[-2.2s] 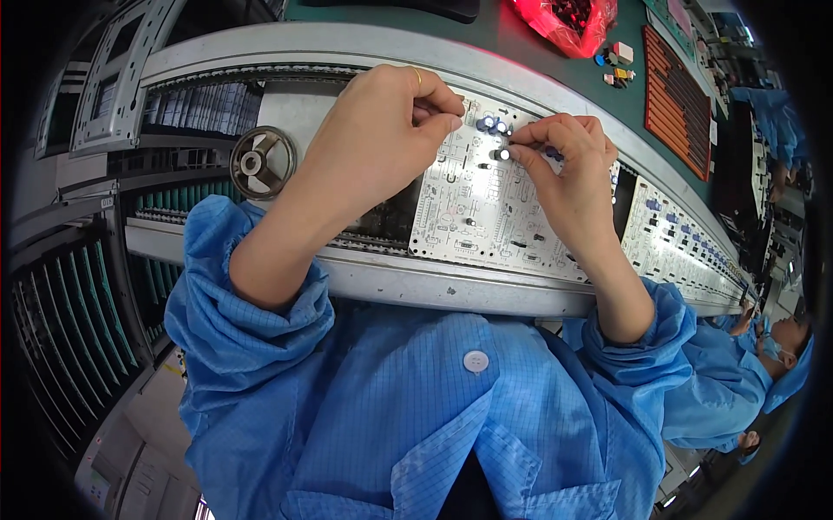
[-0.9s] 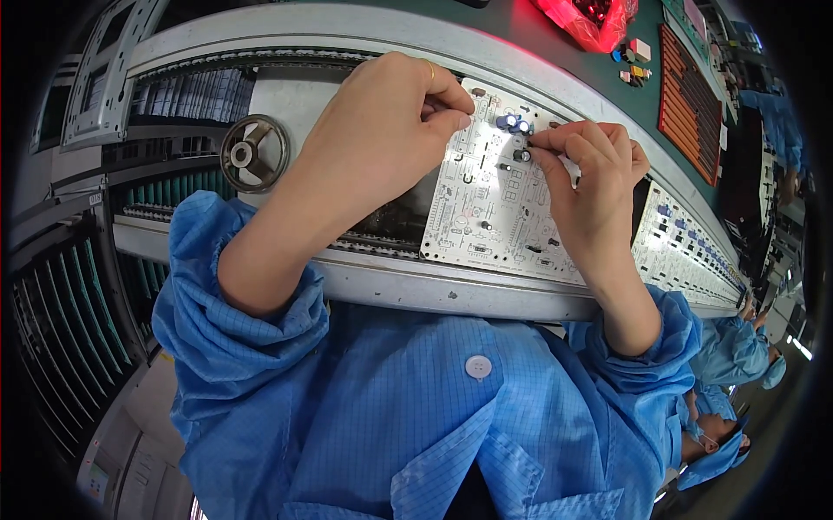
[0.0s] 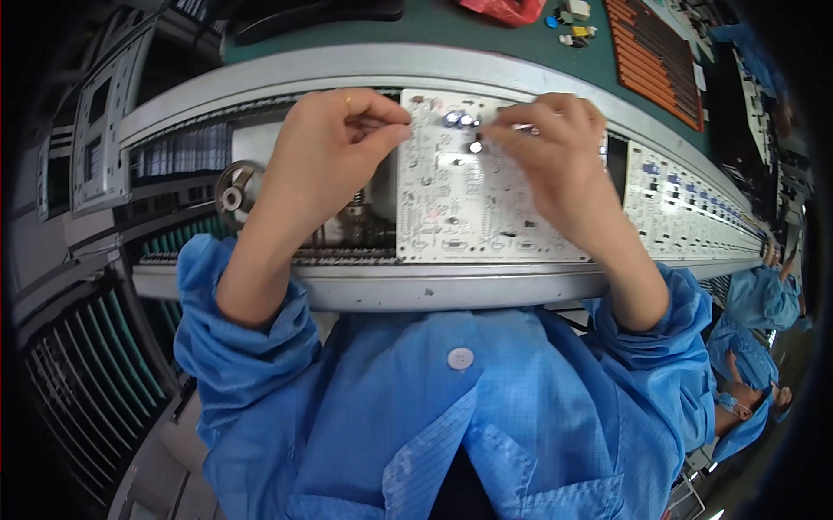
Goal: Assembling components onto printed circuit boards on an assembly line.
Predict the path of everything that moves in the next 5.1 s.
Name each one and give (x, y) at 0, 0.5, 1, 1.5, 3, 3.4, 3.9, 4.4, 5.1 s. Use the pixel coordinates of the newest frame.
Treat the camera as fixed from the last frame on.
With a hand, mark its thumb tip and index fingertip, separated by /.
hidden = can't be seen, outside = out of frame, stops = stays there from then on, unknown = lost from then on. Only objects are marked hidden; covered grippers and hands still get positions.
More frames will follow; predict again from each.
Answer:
white circuit board panel: (508, 179) (508, 179) (508, 179) (508, 179) (508, 179) (508, 179) (497, 180) (491, 180) (496, 170)
small black component: (410, 125) (387, 145) (389, 143) (414, 209) hidden hidden hidden hidden hidden
left hand: (404, 131)/(403, 120) (381, 144)/(383, 132) (381, 145)/(382, 131) (409, 209)/(411, 200) (425, 238)/(440, 224) (390, 214)/(418, 193) (360, 199)/(382, 179) (359, 195)/(383, 179) (364, 188)/(393, 174)
right hand: (527, 146)/(506, 131) (572, 152)/(553, 130) (556, 165)/(535, 142) (559, 164)/(539, 143) (542, 204)/(493, 180) (662, 186)/(644, 152) (635, 191)/(609, 161) (619, 234)/(601, 218) (576, 239)/(571, 225)

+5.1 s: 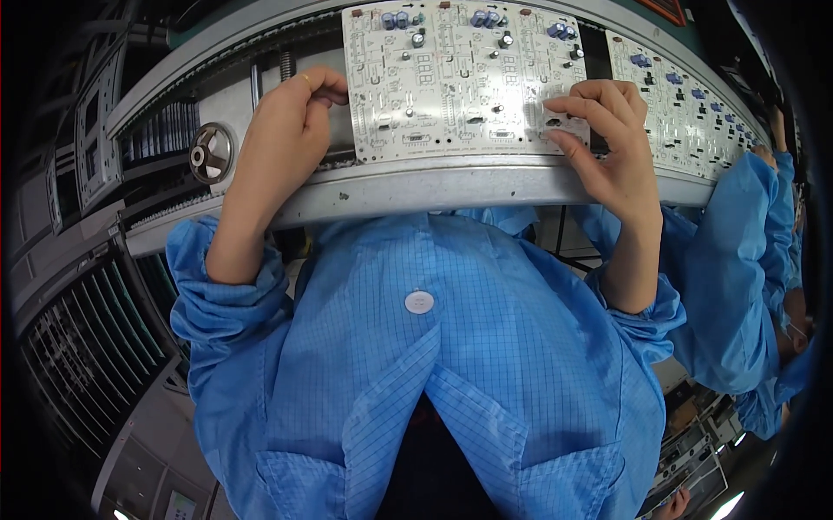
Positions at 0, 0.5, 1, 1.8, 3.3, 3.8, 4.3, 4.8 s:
white circuit board panel: (469, 79) (478, 72) (482, 77) (509, 76) (529, 75) stops
left hand: (314, 105)/(343, 88) (320, 95)/(350, 79) (320, 96)/(353, 77) (345, 95)/(381, 75) unknown
right hand: (564, 133)/(551, 113) (565, 135)/(494, 114) (629, 140)/(583, 109) (491, 199)/(444, 200) (330, 238)/(310, 243) unknown

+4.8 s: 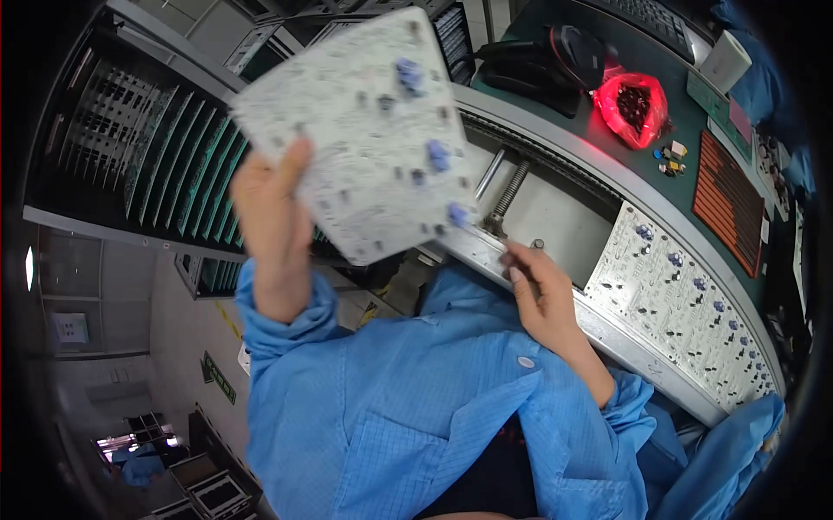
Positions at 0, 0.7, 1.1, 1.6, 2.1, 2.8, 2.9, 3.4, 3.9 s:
white circuit board panel: (358, 136) (501, 206) (513, 201) (521, 211) (546, 213) stops
left hand: (295, 141)/(295, 123) (423, 174)/(433, 159) (445, 166)/(452, 153) (451, 170)/(456, 163) (618, 103)/(622, 93) (623, 104)/(621, 101) (625, 104)/(623, 102) (664, 156)/(659, 156) (643, 222)/(645, 215)
right hand: (518, 278)/(507, 250) (571, 240)/(581, 216) unknown

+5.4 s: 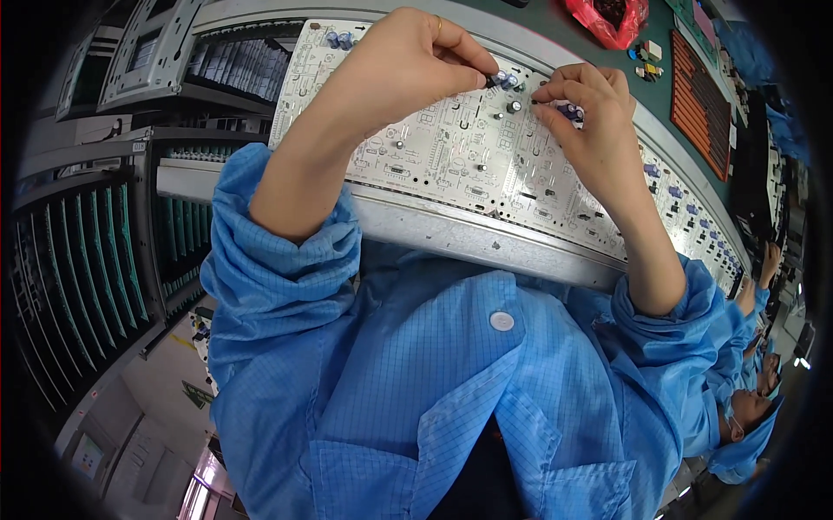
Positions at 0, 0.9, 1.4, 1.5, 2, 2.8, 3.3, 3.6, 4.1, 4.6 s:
small black component: (491, 82) (483, 85) (477, 92) (477, 92) (472, 91) (468, 84) (449, 102) (450, 92) (467, 103) (466, 154)
left hand: (481, 83)/(487, 69) (471, 80)/(479, 72) (463, 89)/(475, 79) (465, 88)/(475, 81) (461, 96)/(470, 84) (455, 86)/(460, 70) (443, 99)/(452, 84) (439, 91)/(448, 79) (452, 97)/(464, 87) (456, 150)/(466, 143)
right hand: (546, 112)/(548, 98) (536, 112)/(537, 98) (536, 111)/(537, 103) (537, 112)/(538, 105) (536, 110)/(536, 103) (548, 107)/(549, 107) (655, 77)/(657, 72) (702, 93)/(704, 89) (695, 84)/(696, 77) (700, 81)/(702, 72)

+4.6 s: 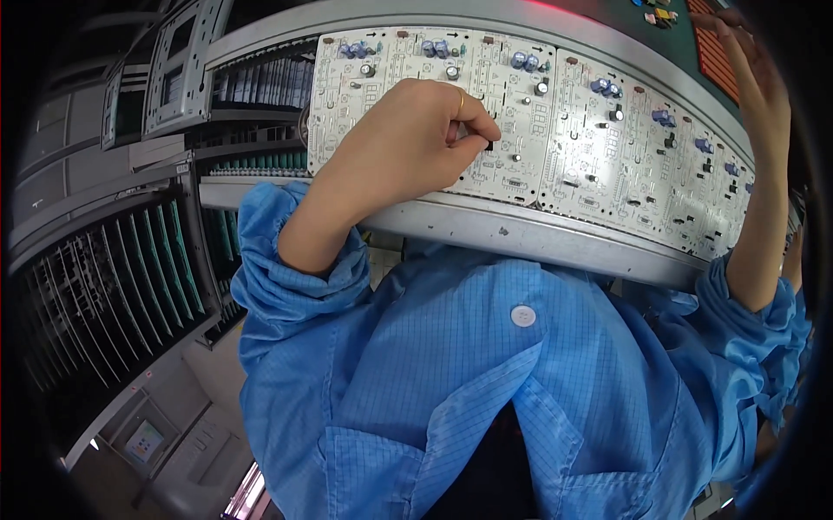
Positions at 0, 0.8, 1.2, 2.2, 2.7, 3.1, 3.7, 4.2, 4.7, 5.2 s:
small black component: (489, 146) (495, 149) (503, 151) (507, 161) hidden hidden hidden hidden hidden hidden
left hand: (478, 143)/(489, 134) (485, 146)/(490, 134) (494, 147)/(498, 136) (496, 158)/(507, 151) (498, 185)/(515, 170) (537, 42)/(548, 30) outside outside outside (620, 45)/(623, 45)

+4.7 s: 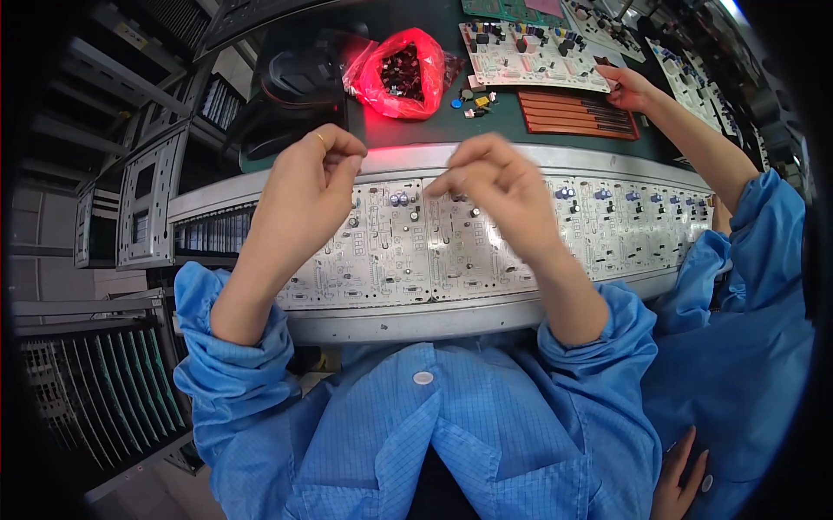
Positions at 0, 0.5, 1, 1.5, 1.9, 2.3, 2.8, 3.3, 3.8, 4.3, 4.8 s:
left hand: (353, 158)/(357, 153) (429, 158)/(438, 154) (418, 176)/(428, 175) (310, 260)/(316, 250) (272, 337)/(270, 331) (325, 400)/(320, 395) (322, 415)/(320, 408) (268, 339)/(267, 332) (284, 298)/(284, 289) (299, 204)/(300, 194) (298, 196)/(303, 184)
right hand: (457, 184)/(449, 172) (607, 34)/(599, 37) (634, 74)/(624, 75) (590, 120)/(579, 119) (557, 157)/(545, 138) (512, 156)/(492, 148) (488, 212)/(472, 199) (468, 222)/(457, 213) unknown

